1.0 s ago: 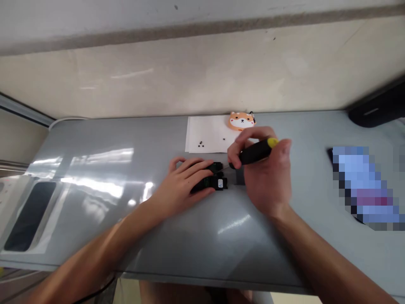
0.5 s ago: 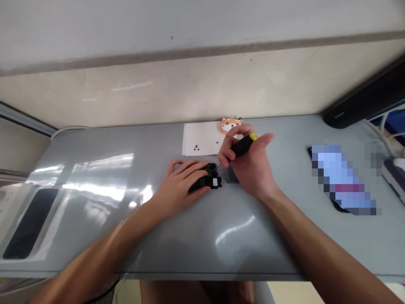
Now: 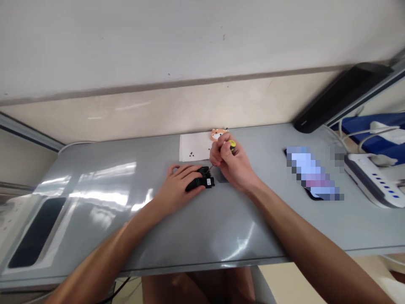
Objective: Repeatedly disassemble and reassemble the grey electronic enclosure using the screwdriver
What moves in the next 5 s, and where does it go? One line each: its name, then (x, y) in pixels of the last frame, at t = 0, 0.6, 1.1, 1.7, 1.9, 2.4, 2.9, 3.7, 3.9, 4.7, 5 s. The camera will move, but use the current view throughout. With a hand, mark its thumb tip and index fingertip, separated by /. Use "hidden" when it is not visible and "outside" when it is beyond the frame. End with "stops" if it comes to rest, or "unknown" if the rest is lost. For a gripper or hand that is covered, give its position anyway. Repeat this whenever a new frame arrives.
black and yellow screwdriver: (228, 150) (221, 155) (228, 155) (225, 150) (217, 157) (222, 158) (225, 159) (238, 140) (238, 140) (234, 143) (225, 153)
small black screw: (209, 149) (209, 149) (209, 149) (209, 149) (209, 149) (209, 149) (209, 149) (209, 149) (209, 149) (202, 150) (190, 164)
left hand: (203, 185)/(203, 179) (203, 185)/(203, 179) (203, 185)/(201, 177) (203, 186)/(203, 178) (203, 185)/(204, 178) (205, 185)/(204, 178) (203, 185)/(205, 178) (196, 188)/(203, 178) (197, 187)/(203, 174) (184, 166)/(187, 162) (189, 169)/(190, 165)
right hand: (223, 138)/(220, 148) (227, 138)/(217, 151) (222, 138)/(225, 150) (234, 128)/(223, 148) (224, 141)/(226, 150) (235, 137)/(228, 149) (229, 142)/(222, 158) (244, 126)/(237, 138) (243, 127)/(236, 138) (247, 127)/(235, 141) (239, 136)/(226, 149)

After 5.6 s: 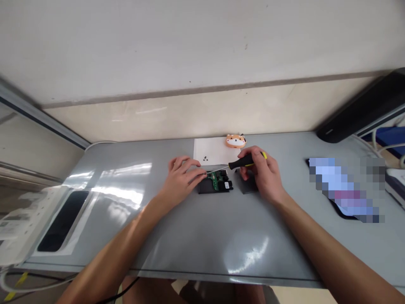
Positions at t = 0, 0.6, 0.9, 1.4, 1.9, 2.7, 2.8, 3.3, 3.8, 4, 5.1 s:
black and yellow screwdriver: (239, 163) (238, 164) (237, 164) (234, 164) (233, 165) (231, 167) (230, 168) (210, 161) (215, 158) (217, 157) (215, 162)
left hand: (202, 173)/(204, 174) (203, 174)/(205, 175) (201, 172)/(203, 165) (197, 171)/(202, 172) (201, 174)/(204, 174) stops
right hand: (251, 147)/(240, 160) (251, 149)/(239, 162) (247, 150)/(237, 162) (240, 154)/(231, 163) (240, 153)/(232, 163) (234, 160)/(230, 167) (230, 161)/(229, 168) (202, 160)/(206, 166) (201, 146)/(216, 154) (205, 142)/(210, 149) (206, 146)/(220, 152)

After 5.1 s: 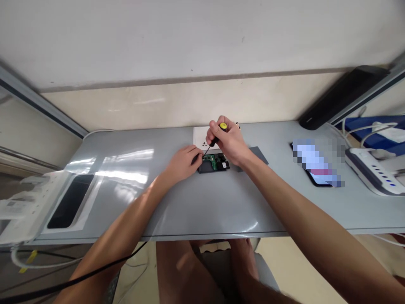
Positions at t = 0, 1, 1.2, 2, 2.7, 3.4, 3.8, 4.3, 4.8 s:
black and yellow screwdriver: (215, 139) (220, 133) (251, 124) (251, 155) (251, 141) (233, 144) (231, 146) (243, 146) (239, 148)
enclosure base with green circuit board: (213, 163) (213, 163) (212, 162) (215, 164) (222, 164) (220, 163) (217, 162) (220, 159) (220, 160)
grey vented enclosure cover: (252, 158) (252, 158) (252, 158) (240, 160) (223, 161) (221, 161) (218, 154) (221, 152) (222, 155)
left hand: (200, 156)/(203, 159) (200, 155)/(203, 159) (204, 162)/(204, 156) (205, 174)/(208, 150) (212, 176)/(212, 156) (208, 162)/(208, 158) (205, 157)/(205, 158) (208, 161)/(205, 153) (209, 159)/(207, 152)
right hand: (209, 121)/(219, 132) (213, 121)/(217, 129) (239, 119)/(235, 122) (240, 169)/(234, 158) (239, 140)/(232, 128) (242, 134)/(232, 143) (243, 136)/(233, 144) (262, 129)/(245, 143) (258, 132)/(240, 145)

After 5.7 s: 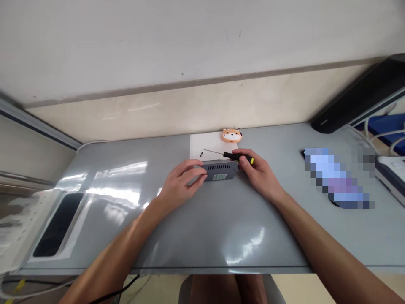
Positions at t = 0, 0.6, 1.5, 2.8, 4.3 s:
black and yellow screwdriver: (231, 155) (229, 157) (229, 158) (234, 157) (256, 161)
small black screw: (202, 153) (202, 153) (202, 153) (208, 151) (222, 167)
left hand: (202, 174)/(206, 175) (202, 176)/(206, 177) (202, 176)/(205, 178) (202, 176)/(204, 178) (202, 174)/(215, 171)
right hand: (236, 155)/(230, 155) (236, 156)/(229, 156) (235, 158)/(228, 157) (242, 154)/(236, 154) (269, 149)/(264, 157)

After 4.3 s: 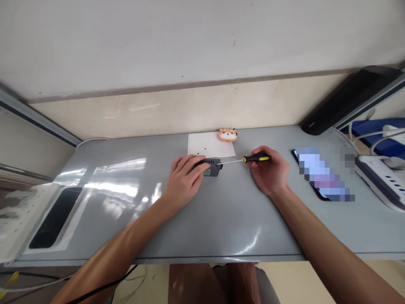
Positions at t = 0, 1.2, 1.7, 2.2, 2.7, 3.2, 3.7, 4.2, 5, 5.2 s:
black and yellow screwdriver: (249, 159) (232, 152) (229, 154) (231, 153) (236, 151) (240, 153) (237, 159) (233, 159) stops
grey vented enclosure cover: (209, 163) (212, 168) (210, 163) (211, 177) (211, 176) (213, 175) (212, 170) stops
left hand: (199, 169)/(211, 167) (203, 172)/(218, 169) (198, 169)/(197, 163) (200, 167)/(200, 166) (203, 191)/(208, 167) (200, 172)/(203, 172) (197, 161)/(193, 177) (194, 165)/(199, 160) (199, 171)/(200, 162) (200, 172)/(200, 162)
right hand: (261, 147)/(256, 155) (238, 150)/(232, 151) (232, 153)/(229, 153) (239, 149)/(231, 153) (248, 145)/(237, 151) (256, 140)/(242, 151) (254, 142)/(238, 155) (252, 146)/(234, 157) (257, 147)/(234, 157) (258, 148)/(234, 157)

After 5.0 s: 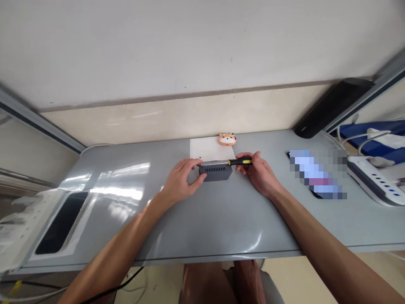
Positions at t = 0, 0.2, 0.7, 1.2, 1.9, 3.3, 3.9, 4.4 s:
black and yellow screwdriver: (234, 162) (234, 162) (234, 161) (234, 162) (229, 158) (235, 155) (244, 151) (254, 157)
small black screw: (200, 158) (200, 158) (200, 158) (200, 158) (200, 158) (206, 151) (214, 149) (222, 162)
right hand: (256, 149)/(235, 159) (257, 150)/(235, 160) (255, 151)/(235, 160) (256, 150)/(235, 160) (237, 155)/(229, 157) (250, 149)/(234, 154) (268, 142)/(248, 150) (272, 138)/(260, 153)

